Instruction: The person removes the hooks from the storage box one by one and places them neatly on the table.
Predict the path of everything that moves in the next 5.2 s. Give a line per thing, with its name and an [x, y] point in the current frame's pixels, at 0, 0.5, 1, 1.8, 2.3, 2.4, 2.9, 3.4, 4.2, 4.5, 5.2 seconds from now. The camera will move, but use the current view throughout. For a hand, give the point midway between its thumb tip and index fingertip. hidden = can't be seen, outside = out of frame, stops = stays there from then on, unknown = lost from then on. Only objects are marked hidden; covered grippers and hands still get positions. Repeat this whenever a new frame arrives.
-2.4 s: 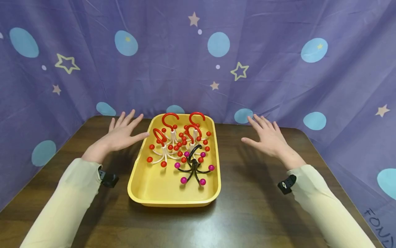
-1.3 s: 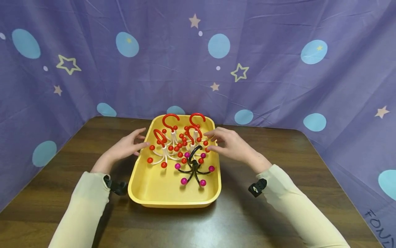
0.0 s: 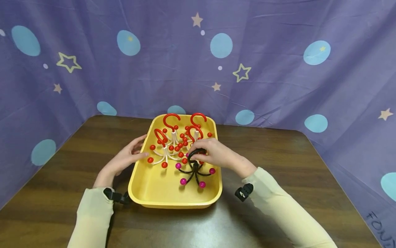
black hook with pink balls: [195, 168] [196, 166] [201, 159] [223, 145] [233, 138] [234, 138] [236, 135] stops
right hand: [185, 157] [186, 153] [191, 142] [216, 127] [228, 121] [229, 120] [233, 118] [234, 117] [232, 111] [217, 112] [188, 128]

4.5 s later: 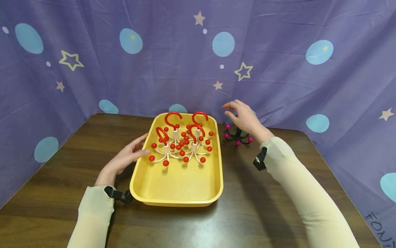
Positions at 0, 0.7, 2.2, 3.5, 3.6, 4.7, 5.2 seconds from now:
red and white hook: [195, 145] [195, 145] [198, 141] [240, 139] [242, 139] [241, 148] [241, 149]
right hand: [219, 111] [190, 127] [192, 120] [238, 117] [239, 119] [239, 131] [238, 131]

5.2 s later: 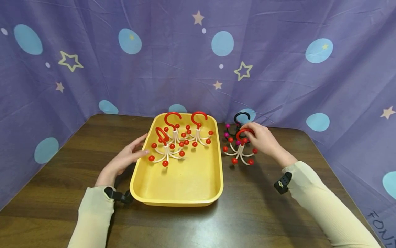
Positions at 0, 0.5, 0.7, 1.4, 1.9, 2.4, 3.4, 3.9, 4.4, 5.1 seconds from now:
red and white hook: [166, 147] [166, 147] [166, 147] [166, 147] [166, 147] [166, 147] [167, 148] [167, 149] [172, 151] [178, 150]
right hand: [238, 131] [235, 130] [234, 129] [213, 125] [188, 126] [163, 132] [156, 131] [155, 133] [158, 135] [167, 130]

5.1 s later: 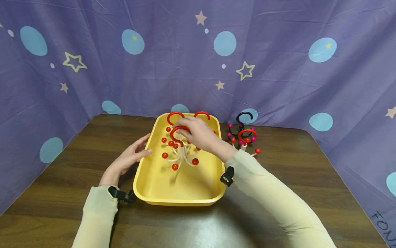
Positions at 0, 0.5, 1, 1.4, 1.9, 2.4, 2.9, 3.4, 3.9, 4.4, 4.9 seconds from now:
red and white hook: [181, 149] [194, 146] [209, 143] [221, 144] [236, 149] [246, 156] [248, 159] [252, 163] [249, 165] stops
right hand: [170, 130] [185, 124] [203, 121] [215, 120] [230, 127] [241, 134] [245, 137] [248, 141] [246, 145] [245, 146] [236, 139]

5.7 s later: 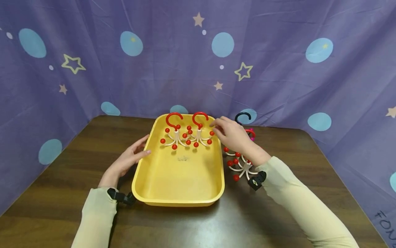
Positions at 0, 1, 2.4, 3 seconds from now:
red and white hook: [199, 132] [199, 132] [199, 132] [202, 121]
right hand: [207, 128] [192, 113] [191, 118] [195, 105]

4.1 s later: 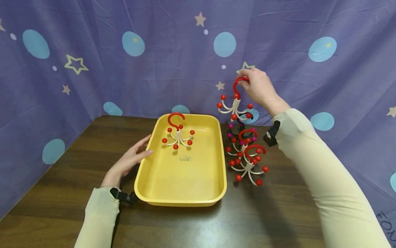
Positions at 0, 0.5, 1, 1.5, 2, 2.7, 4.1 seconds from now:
red and white hook: [236, 102] [255, 103] [266, 109] [272, 119] [270, 128] [270, 135] [269, 135]
right hand: [234, 81] [254, 79] [269, 85] [274, 98] [272, 109] [273, 117] [256, 98]

